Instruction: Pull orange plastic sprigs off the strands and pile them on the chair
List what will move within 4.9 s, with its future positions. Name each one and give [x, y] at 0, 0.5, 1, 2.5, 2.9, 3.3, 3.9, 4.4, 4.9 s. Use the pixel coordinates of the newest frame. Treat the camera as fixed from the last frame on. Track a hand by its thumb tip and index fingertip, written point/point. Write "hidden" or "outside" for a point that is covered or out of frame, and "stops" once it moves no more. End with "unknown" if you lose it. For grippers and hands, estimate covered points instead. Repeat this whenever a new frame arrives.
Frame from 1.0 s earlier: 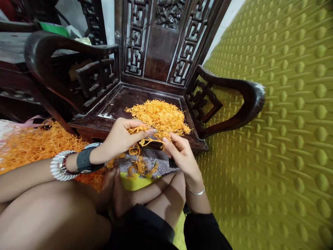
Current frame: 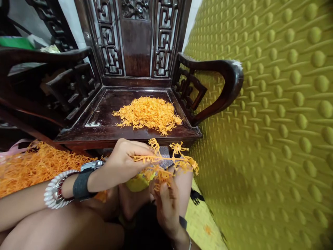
orange plastic strand with sprigs: [155, 161] [118, 139] [122, 138] [120, 138] [119, 148] [122, 145] [123, 161] [158, 164] [108, 143]
left hand: [154, 156]/[159, 160] [135, 129]/[135, 127] [133, 134]/[134, 133] [122, 118]/[122, 114] [133, 120]/[134, 122] [138, 122]/[140, 125] [140, 129]/[139, 137] [160, 165]/[160, 167] [124, 131]/[123, 129]
right hand: [160, 185]/[156, 180] [154, 132]/[153, 133] [155, 103]/[153, 103] [169, 148]/[163, 149] [162, 111]/[158, 106] [162, 113]/[150, 117] [147, 143]/[148, 150] [161, 182]/[161, 195] [175, 125]/[173, 136]

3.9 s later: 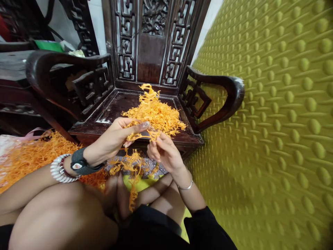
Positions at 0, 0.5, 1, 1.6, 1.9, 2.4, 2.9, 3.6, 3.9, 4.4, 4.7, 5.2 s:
orange plastic strand with sprigs: [134, 151] [162, 160] [123, 135] [32, 99] [126, 114] [153, 139] [136, 144] [125, 155] [136, 145] [142, 164] [122, 164] [130, 152]
left hand: [152, 125]/[149, 133] [164, 160]/[164, 163] [138, 126]/[136, 125] [34, 82]/[41, 98] [117, 109]/[119, 112] [158, 141]/[141, 140] [135, 146]/[123, 147] [142, 133]/[137, 145] [145, 127]/[147, 142] [144, 157]/[126, 167] [142, 142]/[134, 157] [142, 128]/[145, 134]
right hand: [155, 139]/[155, 145] [163, 177]/[162, 190] [180, 128]/[177, 139] [169, 109]/[166, 101] [164, 113]/[152, 118] [174, 139]/[177, 156] [240, 134]/[214, 143] [170, 106]/[170, 103] [156, 122]/[155, 124] [227, 117]/[199, 116] unknown

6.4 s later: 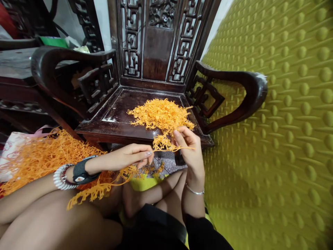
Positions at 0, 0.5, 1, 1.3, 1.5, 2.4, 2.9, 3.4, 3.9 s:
orange plastic strand with sprigs: [133, 168] [121, 169] [121, 166] [124, 164] [126, 166] [125, 170] [114, 164] [121, 160] [122, 165]
left hand: [153, 153]/[150, 163] [143, 148]/[136, 160] [144, 144]/[138, 155] [145, 140]/[140, 151] [147, 143]/[142, 155] [148, 149]/[139, 161] [134, 139]/[129, 152] [142, 137]/[138, 148] [143, 141]/[137, 152]
right hand: [171, 131]/[171, 137] [235, 107]/[222, 104] [174, 105]/[172, 102] [181, 114]/[163, 121] [172, 129]/[162, 132] [201, 125]/[193, 130] [164, 96]/[166, 98] [166, 112]/[141, 116] [161, 136]/[157, 145]

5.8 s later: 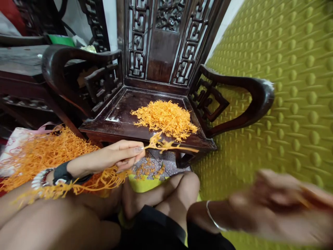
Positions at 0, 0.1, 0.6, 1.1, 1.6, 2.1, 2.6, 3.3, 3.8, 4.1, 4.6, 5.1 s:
orange plastic strand with sprigs: [120, 174] [122, 172] [121, 163] [127, 168] [133, 179] [127, 168] [123, 162] [88, 178] [37, 125] hidden hidden hidden
left hand: [144, 146]/[135, 161] [145, 144]/[136, 158] [146, 136]/[141, 151] [152, 142]/[146, 157] [156, 163]/[144, 176] [148, 144]/[143, 157] [145, 138]/[143, 150] [117, 153]/[109, 167] [30, 145]/[36, 142] [37, 150]/[29, 149] [90, 124]/[105, 118] [143, 168]/[152, 162]

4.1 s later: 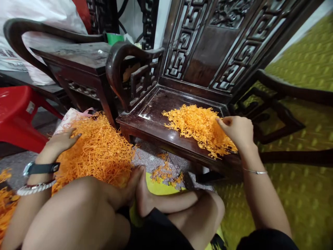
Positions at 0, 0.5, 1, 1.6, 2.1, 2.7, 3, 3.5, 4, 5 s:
orange plastic strand with sprigs: [166, 172] [166, 172] [167, 175] [178, 179] [182, 207] [187, 194] [190, 187] [195, 185] [184, 168] [203, 178]
left hand: [83, 132]/[78, 130] [136, 123]/[150, 120] [166, 175]/[175, 172] [167, 170]/[177, 168] [191, 204]/[190, 204] [203, 189]/[211, 194] [200, 203]/[198, 210] [204, 188]/[210, 188] [200, 172]/[188, 177] [229, 184]/[213, 207]
right hand: [216, 119]/[226, 127] [175, 170]/[180, 176] [175, 174]/[178, 173] [189, 170]/[183, 170] [246, 201]/[233, 197] [210, 197]/[208, 184] [211, 191]/[204, 177] [205, 189]/[208, 182] [190, 181]/[191, 184] [229, 199]/[224, 190]

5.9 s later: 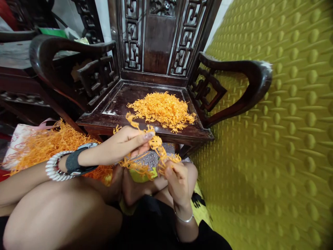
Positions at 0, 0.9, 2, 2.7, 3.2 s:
orange plastic strand with sprigs: [152, 147] [140, 150] [152, 152] [164, 152] [144, 143]
left hand: [156, 135]/[140, 156] [141, 123]/[140, 150] [161, 155]/[157, 156] [170, 154]/[156, 163] [155, 136]/[141, 146]
right hand: [164, 167]/[165, 182] [187, 121]/[187, 119] [157, 152]/[158, 160] [197, 151]/[189, 159] [204, 148]/[198, 162]

